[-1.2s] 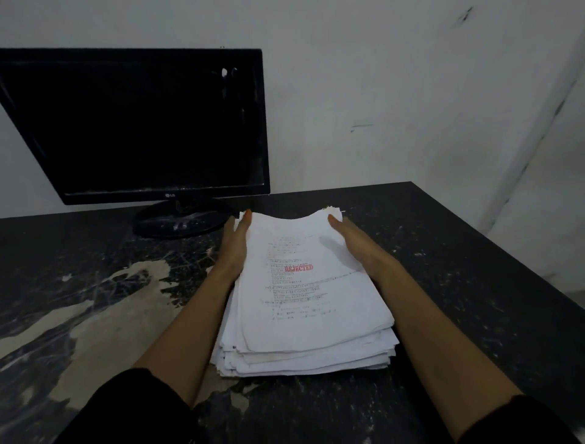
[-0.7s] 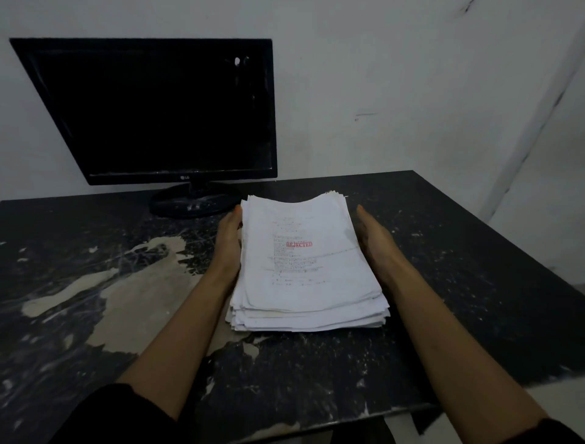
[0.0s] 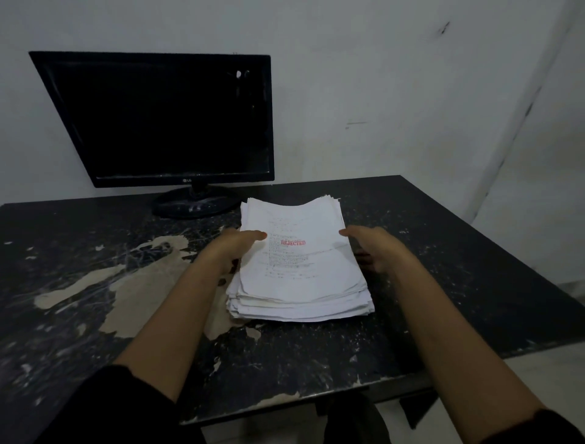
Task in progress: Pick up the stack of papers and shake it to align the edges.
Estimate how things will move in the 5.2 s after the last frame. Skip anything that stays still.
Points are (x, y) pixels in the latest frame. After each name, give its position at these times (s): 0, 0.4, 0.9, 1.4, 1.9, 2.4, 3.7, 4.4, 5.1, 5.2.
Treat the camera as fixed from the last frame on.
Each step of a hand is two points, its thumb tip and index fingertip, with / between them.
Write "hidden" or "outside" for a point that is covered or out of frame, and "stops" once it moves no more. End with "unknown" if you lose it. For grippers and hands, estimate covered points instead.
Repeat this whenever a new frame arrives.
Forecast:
stack of white papers with red stamp: (296, 255) (297, 260) (276, 174) (267, 193) (270, 192) (270, 198) (271, 198) (261, 189) (247, 197) (247, 197)
left hand: (266, 231)/(251, 235) (266, 246)/(259, 246) (241, 180)/(228, 158) (225, 131)/(210, 119) (240, 123)/(204, 104) (351, 129)/(322, 75) (327, 67)/(288, 30) (221, 167)/(194, 121) (210, 192)/(201, 180) (219, 207)/(207, 192)
right hand: (339, 232)/(351, 235) (333, 249)/(340, 248) (326, 195)/(330, 176) (314, 153)/(323, 135) (304, 141)/(318, 118) (310, 144)/(320, 119) (307, 143)/(324, 118) (307, 139)/(320, 122) (278, 193)/(289, 173) (279, 207)/(290, 187)

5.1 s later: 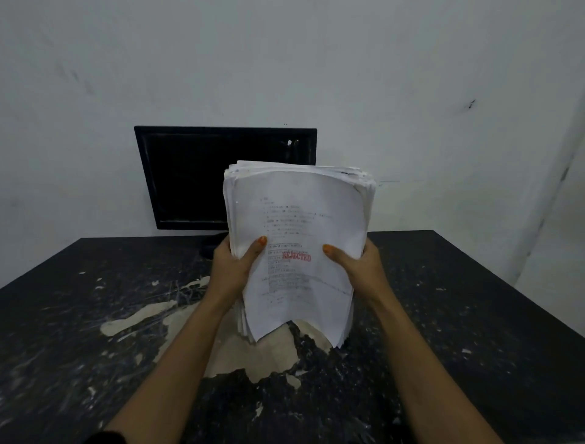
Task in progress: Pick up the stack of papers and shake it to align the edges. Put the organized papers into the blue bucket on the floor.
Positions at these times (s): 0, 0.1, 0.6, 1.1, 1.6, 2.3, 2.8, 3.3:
stack of white papers with red stamp: (297, 249) (297, 248) (233, 283) (63, 409) outside outside outside outside
left hand: (265, 242)/(257, 231) (271, 256)/(261, 242) (197, 278)/(189, 263) outside outside outside outside outside
right hand: (325, 247)/(334, 229) (324, 259)/(333, 241) (265, 273)/(273, 250) (140, 357)/(131, 343) outside outside outside outside

